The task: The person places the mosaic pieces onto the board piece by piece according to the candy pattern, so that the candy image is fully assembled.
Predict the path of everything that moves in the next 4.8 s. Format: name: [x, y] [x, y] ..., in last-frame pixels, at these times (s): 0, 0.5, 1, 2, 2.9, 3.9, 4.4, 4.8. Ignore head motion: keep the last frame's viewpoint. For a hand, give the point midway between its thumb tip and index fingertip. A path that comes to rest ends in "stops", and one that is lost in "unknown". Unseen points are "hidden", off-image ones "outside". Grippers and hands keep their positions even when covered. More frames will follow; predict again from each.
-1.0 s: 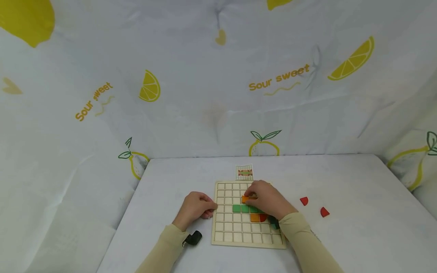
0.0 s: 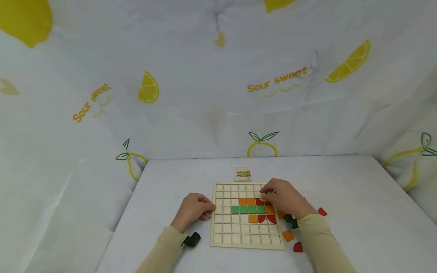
orange square tile: [288, 236] [288, 236] [288, 236] [289, 232] [247, 215] [244, 218] stops
right hand: [265, 197] [290, 216] [294, 235] [296, 235] [254, 218] [252, 220] [251, 222] [255, 217]

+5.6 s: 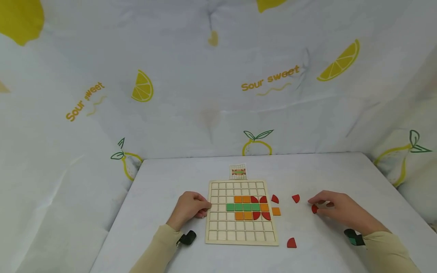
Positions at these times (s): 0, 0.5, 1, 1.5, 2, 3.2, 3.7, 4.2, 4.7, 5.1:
red quarter-circle tile: [315, 209] [315, 209] [307, 207] [264, 196] [235, 196] [230, 199] stops
right hand: [318, 209] [322, 210] [313, 207] [271, 198] [240, 197] [236, 201] [250, 197] [287, 220] [299, 251] [295, 248]

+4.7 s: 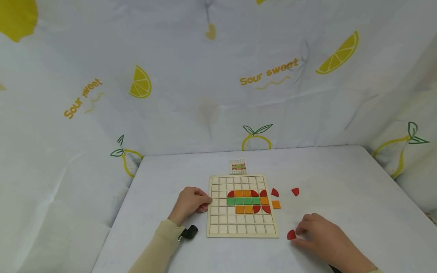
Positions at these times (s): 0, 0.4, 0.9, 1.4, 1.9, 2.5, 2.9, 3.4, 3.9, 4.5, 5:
red quarter-circle tile: [291, 235] [290, 232] [285, 221] [252, 207] [234, 208] stops
right hand: [299, 243] [295, 240] [292, 227] [259, 211] [241, 212] [238, 213] [239, 213] [241, 208] [251, 198] [279, 191] [282, 194]

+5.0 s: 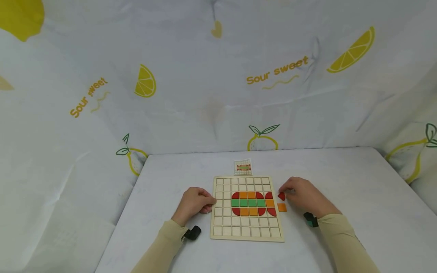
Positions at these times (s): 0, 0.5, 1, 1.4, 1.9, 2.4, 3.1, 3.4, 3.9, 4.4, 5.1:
red quarter-circle tile: [281, 196] [282, 196] [282, 195] [282, 194] [282, 193] [280, 194] [280, 193] [278, 190] [234, 187] [224, 192] [224, 194]
right hand: [288, 196] [288, 198] [286, 198] [286, 199] [286, 198] [288, 199] [285, 198] [281, 194] [237, 191] [228, 196] [229, 198]

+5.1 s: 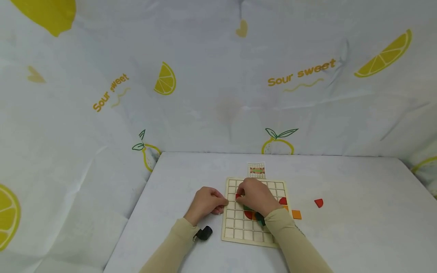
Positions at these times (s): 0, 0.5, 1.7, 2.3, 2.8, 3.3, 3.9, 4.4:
orange square tile: [296, 215] [296, 215] [297, 214] [284, 200] [256, 199] [241, 203] stops
right hand: [242, 201] [249, 196] [306, 218] [292, 204] [262, 202] [248, 206] stops

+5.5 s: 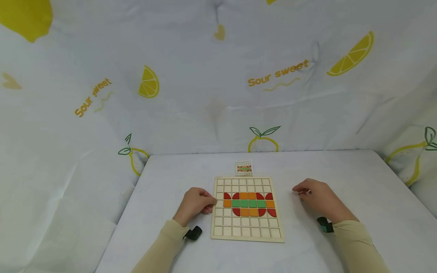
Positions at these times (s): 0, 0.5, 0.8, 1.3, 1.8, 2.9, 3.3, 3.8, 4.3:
red quarter-circle tile: hidden [302, 196] [304, 195] [304, 196] [304, 195] [276, 194] [247, 196] [229, 207] [227, 210]
right hand: [302, 196] [308, 195] [310, 198] [310, 200] [309, 201] [280, 199] [251, 200] [233, 211] [232, 214]

